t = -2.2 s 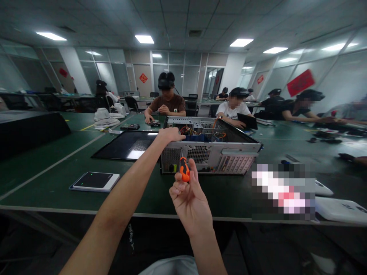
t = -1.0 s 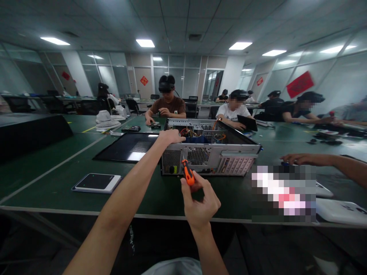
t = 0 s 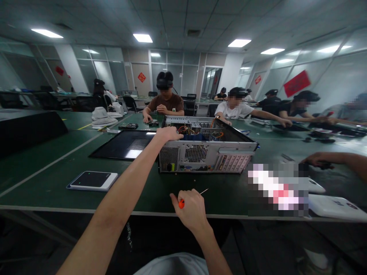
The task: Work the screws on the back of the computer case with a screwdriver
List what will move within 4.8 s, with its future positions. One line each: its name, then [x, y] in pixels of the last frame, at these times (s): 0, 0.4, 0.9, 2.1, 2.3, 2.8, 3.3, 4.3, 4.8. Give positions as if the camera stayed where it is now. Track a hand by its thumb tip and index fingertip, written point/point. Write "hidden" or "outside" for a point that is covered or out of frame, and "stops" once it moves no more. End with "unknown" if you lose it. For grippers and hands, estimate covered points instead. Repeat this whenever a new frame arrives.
orange and black screwdriver: [186, 201] [184, 201] [185, 201] [197, 203] [200, 202] [205, 187] [214, 190] [216, 186] [215, 184]
small silver screw: [194, 180] [194, 180] [194, 180] hidden hidden hidden [192, 174] stops
left hand: [183, 136]/[176, 133] [184, 136]/[176, 133] [182, 134]/[177, 131] [192, 180]/[193, 177] [192, 179]/[191, 179] [192, 173]/[193, 172] [193, 172]/[192, 166] [192, 175]/[192, 164] [192, 175]/[192, 171]
right hand: [173, 193]/[180, 205] [173, 193]/[177, 205] [174, 192]/[179, 206] [186, 193]/[191, 207] [190, 191]/[190, 196] [222, 180]/[206, 187] [241, 190]/[222, 194] [241, 183]/[223, 188] [232, 179]/[224, 184]

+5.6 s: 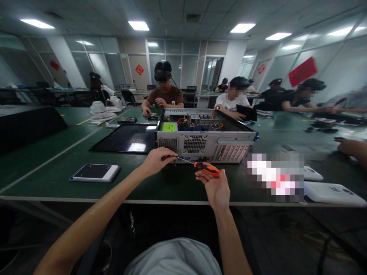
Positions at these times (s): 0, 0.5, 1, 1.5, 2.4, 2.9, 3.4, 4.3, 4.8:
orange and black screwdriver: [201, 167] [159, 185] [158, 186] [158, 184] stops
small silver screw: [177, 157] [160, 160] [160, 161] [160, 161] hidden hidden hidden hidden hidden
left hand: [176, 157]/[177, 157] [159, 158]/[161, 158] [158, 160]/[158, 160] [158, 159]/[155, 159] [160, 123]/[161, 119] [181, 128]/[175, 124] stops
right hand: [223, 168]/[204, 165] [153, 200]/[156, 182] [151, 201]/[155, 184] [151, 199]/[155, 182] [153, 198]/[151, 188] [146, 199]/[151, 190] [153, 197]/[147, 190] [152, 195]/[152, 186] [151, 199]/[147, 189]

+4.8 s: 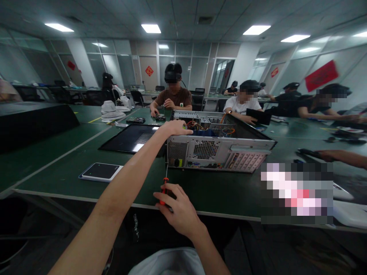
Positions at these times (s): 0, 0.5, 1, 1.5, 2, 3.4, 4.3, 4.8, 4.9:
orange and black screwdriver: [165, 187] [166, 187] [163, 188] [166, 188] [163, 187] [162, 189] [170, 182] [169, 165] [170, 165]
right hand: [158, 205]/[154, 194] [158, 201]/[159, 192] [158, 203]/[160, 193] [157, 199]/[164, 190] [157, 202]/[158, 187] [156, 204]/[156, 191] [159, 199]/[170, 186] [158, 176]/[170, 166] [158, 176]/[170, 166]

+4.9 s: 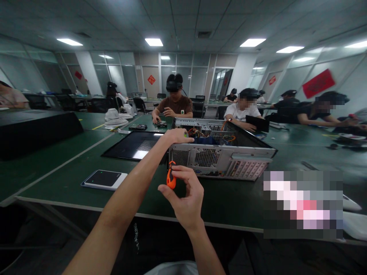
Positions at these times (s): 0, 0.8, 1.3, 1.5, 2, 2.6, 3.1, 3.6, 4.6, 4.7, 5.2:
orange and black screwdriver: [171, 174] [168, 173] [163, 174] [166, 171] [172, 169] [171, 175] [170, 173] [171, 174] [167, 176] stops
right hand: [160, 185]/[172, 175] [156, 184]/[167, 173] [153, 186]/[161, 170] [158, 184]/[166, 174] [170, 183]/[171, 166] [161, 184]/[167, 172] [162, 187]/[162, 173] [161, 183]/[164, 173] [155, 188]/[166, 171] [154, 188]/[161, 176] [160, 189]/[158, 173]

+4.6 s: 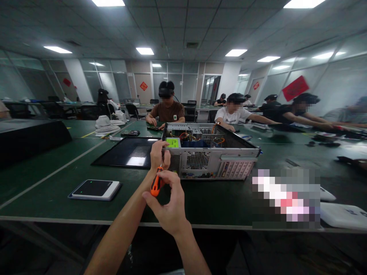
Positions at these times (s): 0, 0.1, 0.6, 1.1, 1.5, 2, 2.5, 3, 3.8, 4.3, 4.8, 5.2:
orange and black screwdriver: [157, 180] [156, 181] [156, 179] [161, 178] [182, 185] [202, 195] [211, 199] [228, 196] [236, 196] [243, 195] [240, 195] [237, 194]
left hand: [166, 150]/[168, 146] [166, 152]/[168, 146] [167, 152]/[169, 149] [166, 150]/[170, 149] [163, 142]/[166, 144] [170, 133]/[168, 146] [171, 131]/[169, 146] [192, 166]/[186, 174] [226, 198]/[214, 195] [207, 200]/[207, 197] [207, 201]/[208, 200] [213, 196]/[213, 192]
right hand: [146, 193]/[156, 176] [145, 194]/[152, 181] [151, 194]/[148, 178] [160, 193]/[155, 182] [190, 206]/[182, 190] [216, 216]/[207, 200] [222, 216]/[214, 203] [238, 209]/[232, 197] [249, 208]/[241, 195] [257, 207]/[251, 195] [250, 207]/[244, 195] [247, 205]/[241, 194]

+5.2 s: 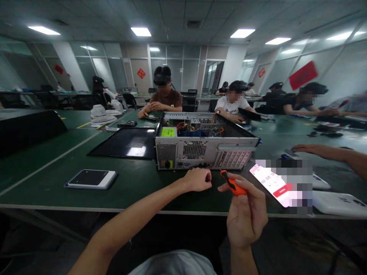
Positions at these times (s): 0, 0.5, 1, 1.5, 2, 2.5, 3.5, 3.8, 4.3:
orange and black screwdriver: [232, 183] [242, 182] [235, 182] [232, 182] [192, 187] [171, 197] [176, 197] stops
left hand: [209, 185]/[209, 182] [206, 182]/[208, 179] [207, 179]/[208, 177] [205, 179]/[207, 179] [188, 182]/[184, 178] [169, 180]/[175, 177] [174, 180]/[177, 176] stops
right hand: [242, 193]/[237, 182] [254, 194]/[249, 183] [246, 192]/[241, 182] [243, 192]/[237, 181] [189, 198]/[188, 193] [168, 212]/[164, 210] [171, 207]/[167, 208] [173, 205]/[166, 204] [173, 204]/[166, 201]

